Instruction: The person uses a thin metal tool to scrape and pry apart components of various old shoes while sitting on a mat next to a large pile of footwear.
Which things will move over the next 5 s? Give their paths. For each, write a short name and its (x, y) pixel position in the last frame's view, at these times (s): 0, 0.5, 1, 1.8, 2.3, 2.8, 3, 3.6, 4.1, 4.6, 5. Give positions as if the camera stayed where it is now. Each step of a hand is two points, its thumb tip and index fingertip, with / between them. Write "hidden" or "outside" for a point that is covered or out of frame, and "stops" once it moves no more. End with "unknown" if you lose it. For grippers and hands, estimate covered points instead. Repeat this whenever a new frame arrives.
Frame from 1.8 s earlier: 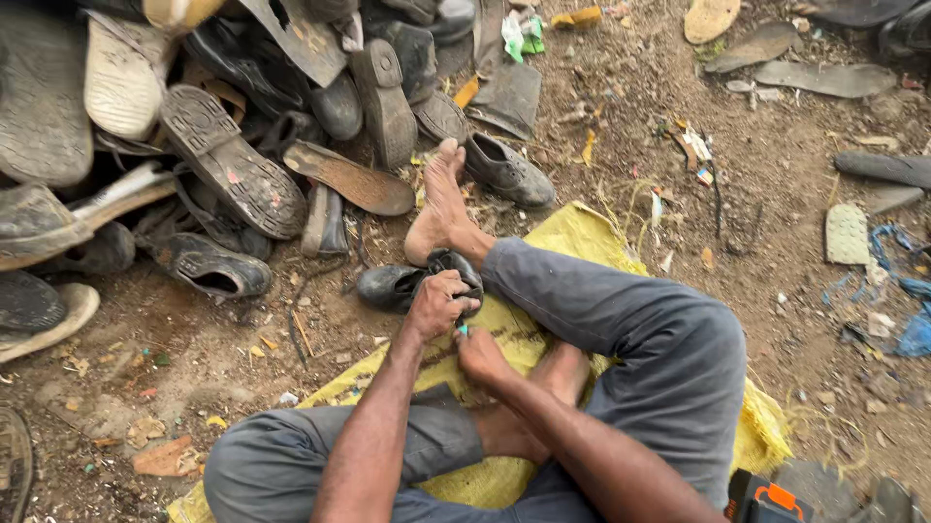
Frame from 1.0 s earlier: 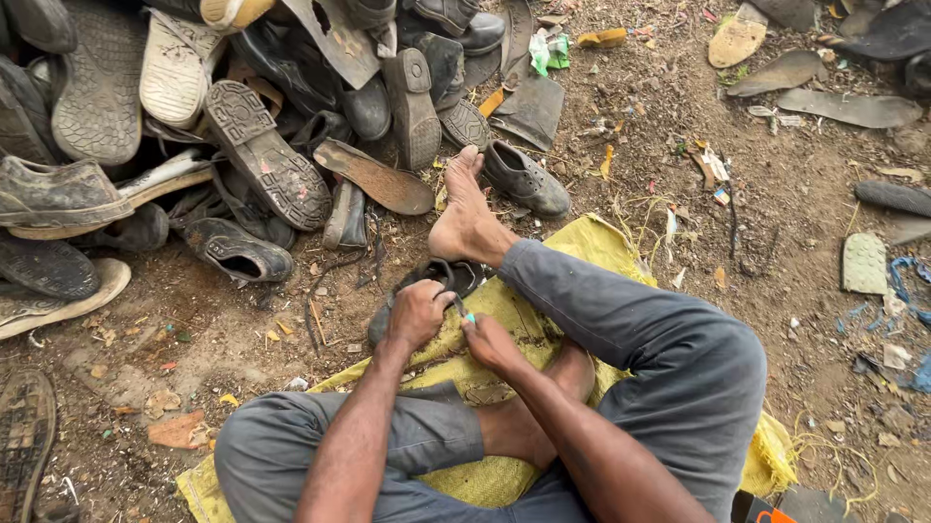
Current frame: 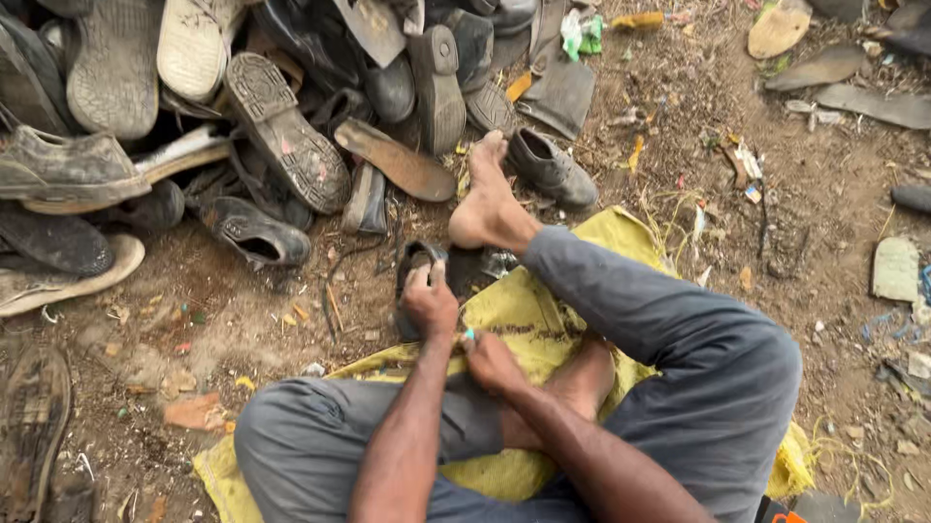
knife with teal handle: (468, 334) (465, 322) (459, 320) (471, 357) (484, 308) (842, 99) (518, 277) (439, 336) (449, 349) (496, 337) (431, 362)
black leather shoe: (419, 286) (416, 281) (431, 281) (457, 292) (417, 291) (406, 279) (411, 272) (372, 282) (357, 325) (367, 342) (357, 343)
left hand: (438, 264)/(434, 270) (435, 305)/(419, 303) (441, 305)/(436, 294) (449, 301)/(458, 296) (430, 315)/(418, 309) (430, 310)/(410, 302) (424, 300)/(419, 312) (397, 299)/(390, 318) (392, 334)/(388, 365) (379, 354)/(388, 388) (346, 354)/(373, 381)
right hand: (468, 341)/(471, 353) (468, 333)/(476, 350) (453, 326)/(461, 339) (460, 368)/(462, 402) (476, 330)/(485, 327) (667, 186)/(676, 177) (549, 277)/(543, 265) (460, 344)/(444, 329) (468, 354)/(451, 345) (528, 361)/(509, 341) (456, 364)/(440, 359)

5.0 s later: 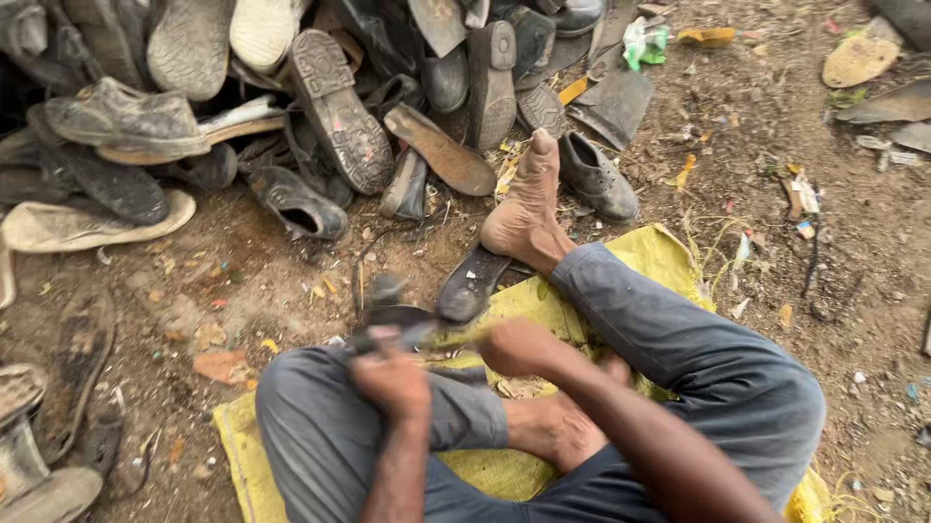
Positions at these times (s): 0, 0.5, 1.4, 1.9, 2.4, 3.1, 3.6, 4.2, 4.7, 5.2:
knife with teal handle: (458, 346) (511, 335) (515, 335) (467, 311) (472, 268) (574, 335) (563, 314) (553, 312) (529, 317) (523, 322)
black leather shoe: (390, 317) (466, 274) (465, 274) (426, 259) (426, 256) (378, 110) hidden hidden hidden hidden
dusty black slip-on shoe: (295, 205) (295, 205) (295, 205) (295, 205) (295, 205) (295, 205) (295, 205) (295, 205) (290, 204) (461, 266)
left hand: (379, 325)/(400, 355) (454, 299)/(444, 282) (473, 322)/(462, 294) (435, 289)/(431, 283) (445, 290)/(439, 280) (538, 185)/(496, 144) (436, 272)/(395, 280) (331, 330)/(335, 327) (342, 235)/(337, 253) (436, 295)/(430, 290)
right hand: (483, 351)/(467, 344) (522, 351)/(515, 326) (523, 352)/(517, 331) (478, 326)/(476, 314) (467, 294)/(474, 297) (555, 354)/(548, 347) (545, 333)/(540, 327) (536, 335)/(528, 332) (520, 339)/(518, 348) (537, 336)/(526, 334)

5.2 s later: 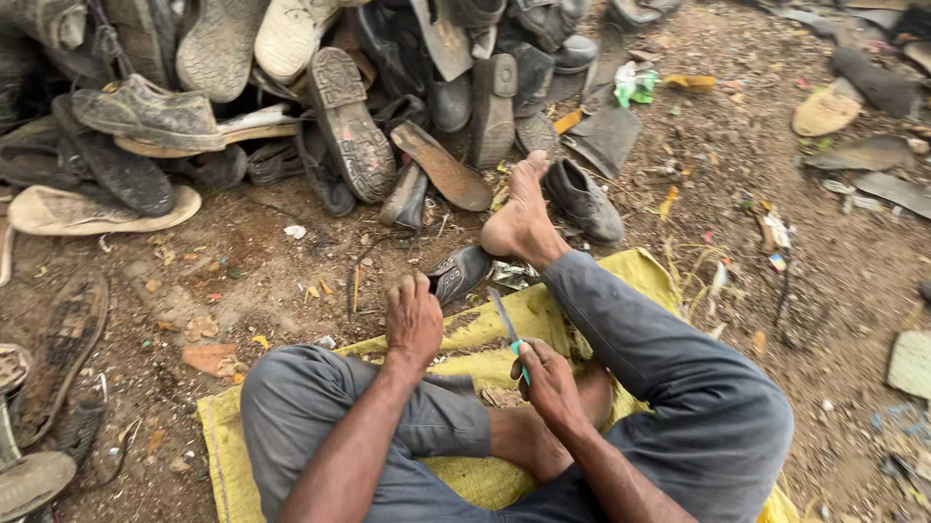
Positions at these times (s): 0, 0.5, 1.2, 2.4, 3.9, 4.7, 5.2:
knife with teal handle: (511, 334) (466, 308) (467, 316) (480, 376) (518, 337) (502, 338) (491, 365)
dusty black slip-on shoe: (455, 276) (462, 281) (459, 274) (491, 289) (483, 318) (477, 322) (474, 322)
left hand: (430, 304)/(424, 300) (439, 303)/(442, 308) (439, 300)/(435, 310) (503, 315)/(501, 313) (514, 313)/(509, 312) (490, 289)/(491, 285) (484, 287)/(483, 282)
right hand: (524, 348)/(513, 346) (478, 324)/(484, 325) (481, 347)/(483, 345) (479, 382)/(482, 383) (511, 345)/(509, 351) (503, 345)/(498, 349) (494, 374)/(497, 373)

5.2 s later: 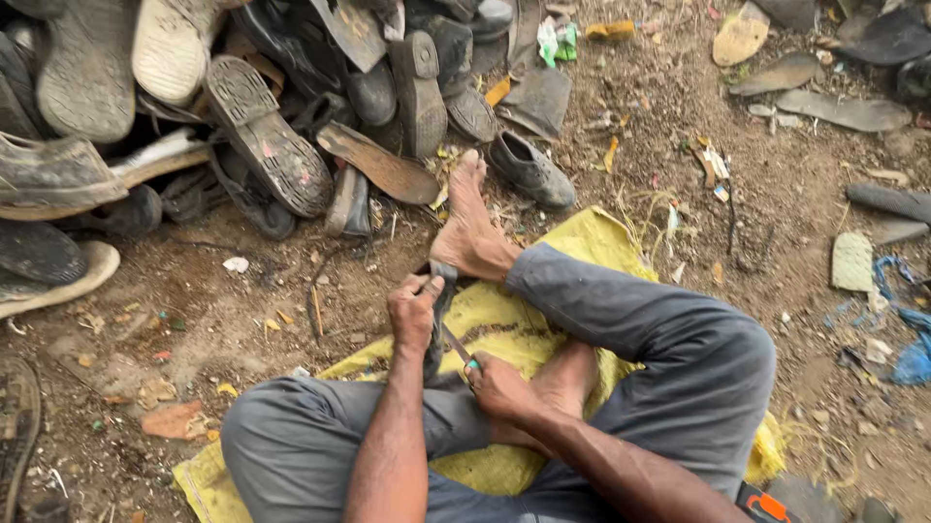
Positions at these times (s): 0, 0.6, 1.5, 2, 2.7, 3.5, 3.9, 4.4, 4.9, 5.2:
knife with teal handle: (463, 353) (466, 380) (459, 366) (452, 383) (436, 297) (446, 338) (461, 363) (529, 341) (531, 308) (510, 318)
dusty black slip-on shoe: (436, 317) (440, 306) (433, 303) (424, 313) (419, 321) (409, 333) (393, 352) (205, 434) hidden hidden
black textured shoe sole: hidden hidden hidden (448, 313) (448, 322) (448, 322) (448, 322) (448, 322) (465, 315) (430, 320)
left hand: (439, 278)/(437, 274) (453, 302)/(427, 286) (431, 283)/(420, 287) (412, 289)/(408, 292) (424, 310)/(403, 312) (403, 311)/(386, 322) (398, 344)/(386, 352) (189, 422)/(183, 442) (467, 282)/(435, 275) (414, 339)/(422, 352)
right hand: (467, 362)/(471, 360) (471, 390)/(475, 392) (451, 370)/(456, 391) (445, 391)/(448, 409) (450, 306)/(435, 289) (477, 358)/(450, 336) (494, 375)/(488, 377) (556, 363)/(538, 336) (545, 335)/(538, 306) (526, 344)/(517, 313)

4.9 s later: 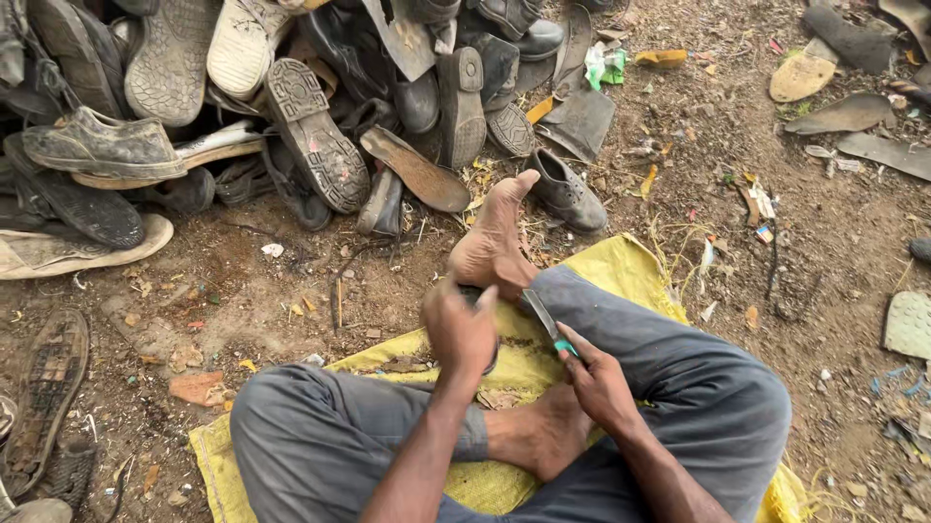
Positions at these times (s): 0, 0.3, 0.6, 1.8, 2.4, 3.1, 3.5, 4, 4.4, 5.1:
knife with teal handle: (551, 327) (529, 334) (529, 335) (522, 348) (493, 362) (432, 306) (439, 318) (449, 338) (466, 334) (475, 358)
black textured shoe sole: (477, 327) (449, 326) hidden hidden hidden hidden hidden hidden hidden hidden
dusty grey lace-up shoe: (381, 203) (381, 203) (381, 203) (395, 295) (427, 300) (426, 286) (428, 288) (434, 296) (448, 294) (455, 293)
left hand: (490, 293)/(460, 282) (434, 341)/(441, 355) (235, 366)/(236, 353) (389, 327)/(374, 318) (418, 319)/(411, 311) (409, 308)/(409, 317) (419, 316)/(411, 320) (419, 314)/(417, 324) (452, 319)/(446, 319) (464, 308)/(460, 309)
right hand: (563, 355)/(560, 326) (542, 362)/(537, 330) (540, 359)/(536, 329) (533, 371)/(528, 339) (504, 383)/(512, 373) (449, 330)/(456, 326) (459, 346)/(460, 337) (464, 354)/(466, 353) (481, 350)/(487, 349) (474, 367)/(483, 390)

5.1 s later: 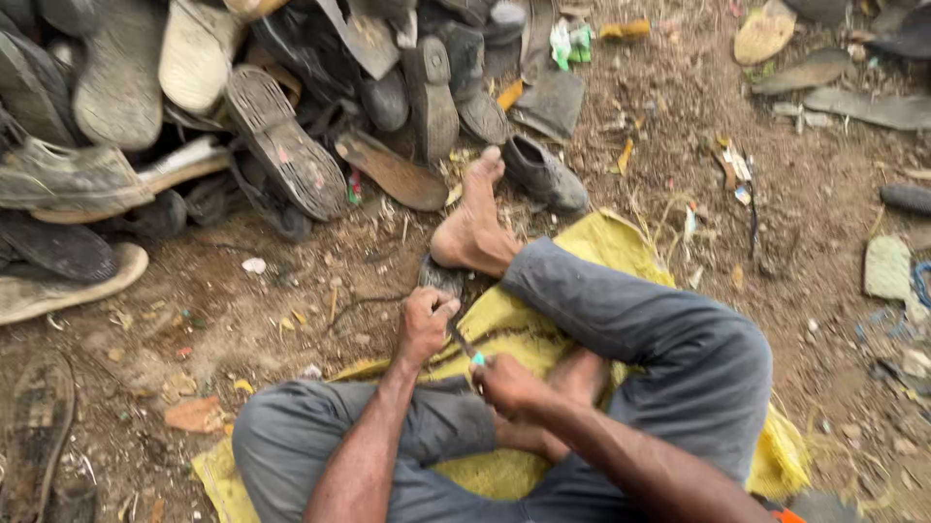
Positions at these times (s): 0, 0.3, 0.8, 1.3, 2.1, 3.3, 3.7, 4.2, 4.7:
knife with teal handle: (470, 350) (466, 342) (469, 348) (464, 359) (531, 335) (503, 330) (489, 320) (471, 323) (458, 367)
dusty grey lace-up shoe: (442, 286) (447, 282) (451, 287) (455, 294) (471, 278) (494, 280) (448, 292) (438, 285) (439, 287)
left hand: (453, 302)/(449, 303) (460, 291)/(459, 295) (456, 283)/(460, 281) (430, 277)/(441, 282) (524, 307)/(521, 295) (476, 310)/(489, 290) (477, 298)/(469, 301) (456, 284)/(448, 283) (431, 274)/(438, 280)
right hand: (470, 359)/(481, 381) (462, 359)/(469, 381) (461, 362)/(460, 383) (458, 381)/(456, 396) (519, 331)/(513, 343) (493, 343)/(492, 357) (487, 327)/(498, 339) (472, 336)/(484, 353) (458, 383)/(465, 393)

